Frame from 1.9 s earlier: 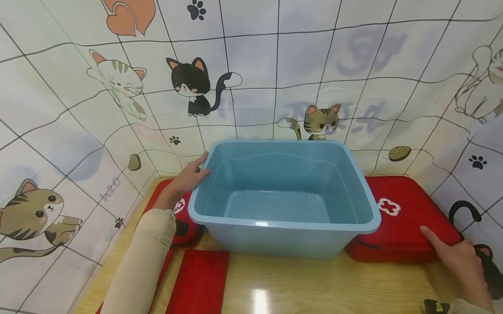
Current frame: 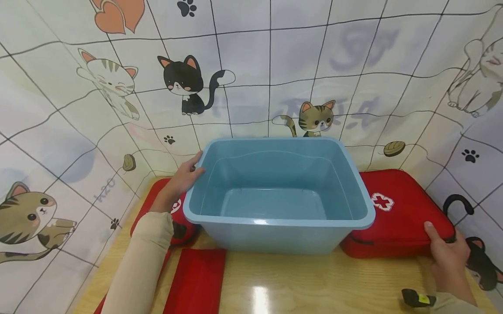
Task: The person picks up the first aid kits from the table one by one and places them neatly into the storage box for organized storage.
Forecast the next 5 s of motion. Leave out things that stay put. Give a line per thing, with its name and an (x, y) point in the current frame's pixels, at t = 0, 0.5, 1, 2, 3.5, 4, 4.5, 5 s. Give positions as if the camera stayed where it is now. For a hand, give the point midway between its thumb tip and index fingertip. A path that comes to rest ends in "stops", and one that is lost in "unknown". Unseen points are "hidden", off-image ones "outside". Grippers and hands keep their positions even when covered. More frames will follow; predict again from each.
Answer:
large red first aid case: (389, 211) (390, 212) (396, 205) hidden hidden hidden hidden (319, 149)
right hand: (439, 221) (455, 230) (461, 221) unknown

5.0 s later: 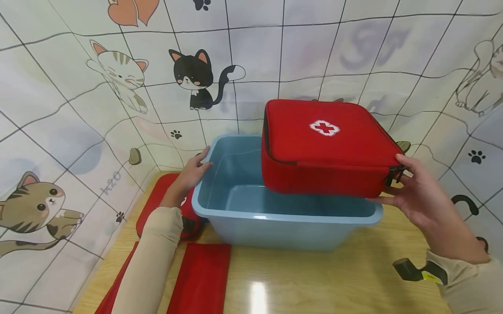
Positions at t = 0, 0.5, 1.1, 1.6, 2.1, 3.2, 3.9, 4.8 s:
large red first aid case: (327, 147) (314, 155) (309, 162) (295, 175) (288, 195) stops
left hand: (213, 154) (214, 154) (214, 154) (213, 154) (215, 154) (210, 152) (156, 190) (155, 213)
right hand: (395, 154) (378, 158) (366, 163) (368, 176) (389, 163) (363, 165) unknown

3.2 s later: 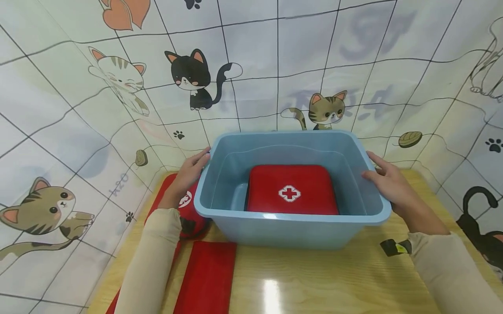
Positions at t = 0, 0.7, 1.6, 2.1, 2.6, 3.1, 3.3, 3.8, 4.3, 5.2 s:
small red first aid case with round logo: (186, 204) (186, 204) (182, 205) (182, 204) (182, 201) (171, 194) (165, 185) (157, 165) (160, 150) (211, 145)
left hand: (211, 152) (161, 190) (162, 212) (161, 213) (161, 211) (145, 205) (136, 197) (122, 178) (126, 164) (178, 155)

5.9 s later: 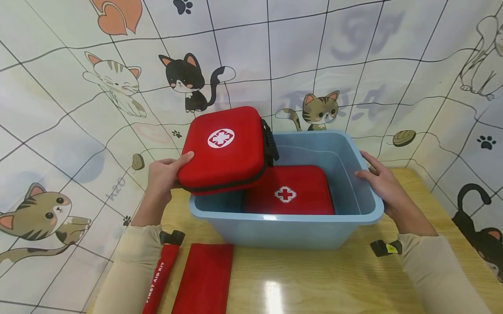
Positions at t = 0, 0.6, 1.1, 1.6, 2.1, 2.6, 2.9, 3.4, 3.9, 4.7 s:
small red first aid case with round logo: (223, 149) (243, 153) (255, 163) (263, 170) (266, 183) stops
left hand: (192, 157) (210, 159) (222, 165) (230, 169) (220, 155) (182, 159) (170, 180) (161, 215) (155, 234) (157, 247)

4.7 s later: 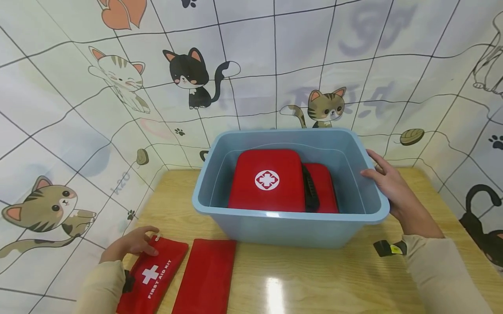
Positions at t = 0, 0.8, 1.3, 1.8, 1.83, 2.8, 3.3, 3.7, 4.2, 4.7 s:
red pouch printed FIRST AID KIT: (152, 275) (155, 255) (153, 217) (141, 179) (141, 177) (200, 152) (227, 155) (240, 160) (240, 175) (240, 175)
left hand: (161, 242) (156, 224) (137, 189) (109, 160) (109, 158) (179, 125) (210, 124) (228, 128) (225, 126) (216, 126)

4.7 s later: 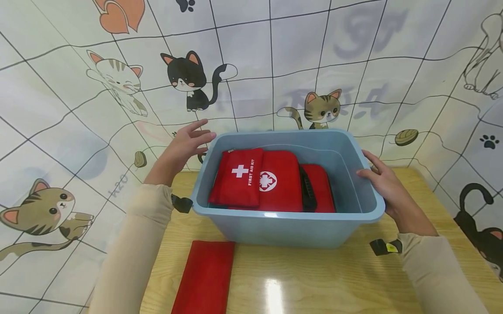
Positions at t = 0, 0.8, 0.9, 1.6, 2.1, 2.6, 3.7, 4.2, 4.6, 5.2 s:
plain red flat pouch: (204, 278) (204, 278) (204, 278) (204, 278) (204, 278) (203, 279) (173, 245) (154, 210) (142, 195) (170, 163)
left hand: (214, 128) (189, 166) (190, 173) (196, 214) (202, 229) (209, 238) (163, 210) (129, 182) (113, 166) (145, 125)

